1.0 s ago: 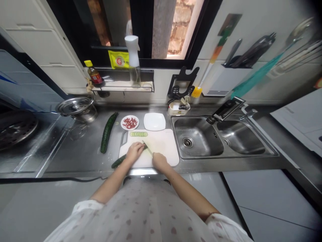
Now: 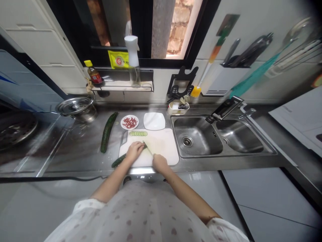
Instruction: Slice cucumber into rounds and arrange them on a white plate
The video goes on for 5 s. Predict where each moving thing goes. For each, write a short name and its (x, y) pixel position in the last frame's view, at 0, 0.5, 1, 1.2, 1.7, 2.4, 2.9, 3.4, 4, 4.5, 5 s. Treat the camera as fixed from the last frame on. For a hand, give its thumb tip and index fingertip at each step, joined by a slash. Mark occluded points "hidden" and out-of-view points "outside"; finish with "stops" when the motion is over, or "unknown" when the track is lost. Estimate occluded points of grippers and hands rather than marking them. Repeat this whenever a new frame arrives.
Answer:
kitchen cleaver: (149, 150) (148, 149) (149, 148) (151, 152) (155, 152) (160, 152) (160, 152) (164, 153) (163, 151) (165, 145) (163, 145)
cucumber with cut end: (126, 156) (125, 156) (126, 156) (126, 156) (125, 156) (124, 156) (124, 156) (124, 156) (124, 156) (134, 151) (124, 142)
cucumber slice: hidden hidden hidden hidden hidden (150, 145) (151, 141) (147, 134) stops
left hand: (143, 146)/(145, 145) (143, 146)/(145, 145) (143, 146)/(145, 145) (143, 146)/(145, 145) (142, 145)/(144, 142) (150, 147)/(148, 143) (150, 140)/(149, 141) (145, 132)/(145, 134) (144, 134)/(143, 134) (138, 154)/(138, 145) (128, 145)/(125, 139)
right hand: (156, 159)/(154, 159) (155, 158)/(153, 157) (155, 158)/(153, 157) (158, 161)/(155, 161) (165, 159)/(163, 156) (167, 156)/(165, 147) (169, 158)/(168, 149) (173, 160)/(172, 152) (173, 159)/(171, 151) (168, 153)/(168, 156) (167, 152)/(167, 155)

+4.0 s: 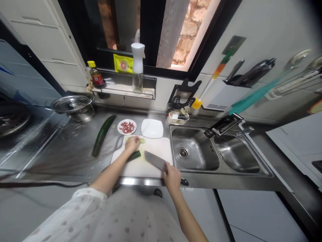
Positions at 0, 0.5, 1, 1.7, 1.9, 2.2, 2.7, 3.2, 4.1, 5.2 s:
kitchen cleaver: (157, 162) (160, 156) (158, 155) (158, 155) (158, 155) (158, 155) (158, 155) (157, 155) (148, 158) (145, 158)
cucumber with cut end: (131, 157) (127, 159) (118, 147) (110, 148) (109, 149) (109, 149) (107, 154) stops
cucumber slice: (143, 141) (143, 140) (143, 140) (143, 140) (143, 140) (143, 140) (143, 140) (143, 141) (137, 149) (137, 149)
left hand: (139, 141)/(139, 141) (131, 162)/(132, 152) (121, 151)/(119, 145) (110, 145)/(109, 144) (108, 146)/(108, 144) (116, 147)/(114, 142) (141, 141)/(141, 139) (141, 141)/(142, 140) (133, 148)/(133, 146) (134, 147)/(133, 146)
right hand: (167, 171)/(166, 163) (162, 165)/(162, 168) (161, 163)/(161, 167) (161, 164)/(160, 166) (161, 164)/(160, 166) (161, 164)/(160, 167) (161, 165)/(161, 166) (161, 164)/(160, 166) (154, 166)/(154, 168) (153, 167)/(151, 166)

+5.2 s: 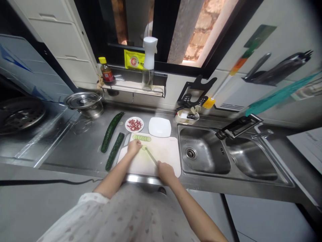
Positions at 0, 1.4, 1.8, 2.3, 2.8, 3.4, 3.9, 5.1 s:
kitchen cleaver: (152, 157) (151, 155) (151, 155) (154, 158) (155, 160) (161, 158) stops
right hand: (161, 167)/(158, 166) (159, 163)/(157, 163) (160, 161)/(158, 162) (163, 167)/(161, 167) (163, 169)/(162, 171) (167, 166)/(166, 169) stops

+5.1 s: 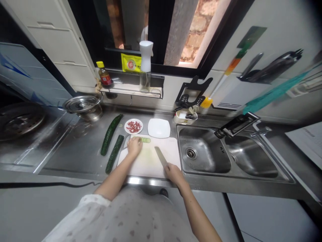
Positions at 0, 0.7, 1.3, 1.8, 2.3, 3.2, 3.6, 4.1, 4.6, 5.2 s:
kitchen cleaver: (162, 159) (162, 159) (162, 158) (162, 158) (153, 161) (152, 162) (152, 163) (149, 159) (150, 160) (151, 162)
cucumber slice: (148, 141) (149, 141) (145, 151) stops
left hand: (140, 141)/(141, 139) (147, 141)/(148, 139) (144, 149)/(147, 149) (143, 147)/(144, 148) stops
right hand: (166, 166)/(165, 168) (167, 167)/(166, 168) (167, 167)/(165, 168) (166, 167)/(166, 169) (160, 172)/(159, 173) (160, 174)/(159, 174) (159, 175)/(158, 173) stops

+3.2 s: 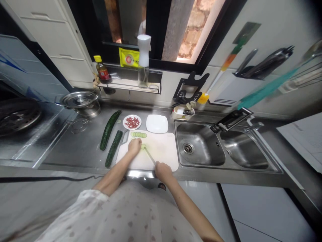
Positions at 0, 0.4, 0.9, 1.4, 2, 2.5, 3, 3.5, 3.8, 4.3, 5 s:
kitchen cleaver: (150, 156) (150, 156) (148, 153) (149, 154) (150, 155) (149, 153) (151, 157) (150, 155) (149, 152) (149, 151) (158, 154)
right hand: (158, 167)/(157, 167) (158, 167)/(156, 166) (156, 163)/(154, 163) (157, 163)/(154, 164) (157, 165)/(155, 165) (156, 164)/(154, 163) (159, 168)/(157, 168) (157, 165)/(155, 165) (156, 163)/(154, 163) (158, 160)/(156, 161) (163, 164)/(163, 164)

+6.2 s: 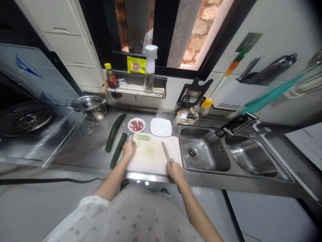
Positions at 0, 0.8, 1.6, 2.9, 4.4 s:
kitchen cleaver: (166, 153) (166, 153) (165, 152) (157, 159) (157, 158)
cucumber slice: (148, 138) (149, 138) (149, 148) stops
left hand: (134, 144)/(134, 144) (146, 138)/(147, 138) (147, 147)/(147, 146) (144, 146)/(146, 146) (144, 147)/(146, 146)
right hand: (170, 162)/(170, 163) (170, 162)/(170, 163) (170, 162)/(169, 162) (163, 168)/(162, 169) (164, 168)/(162, 167)

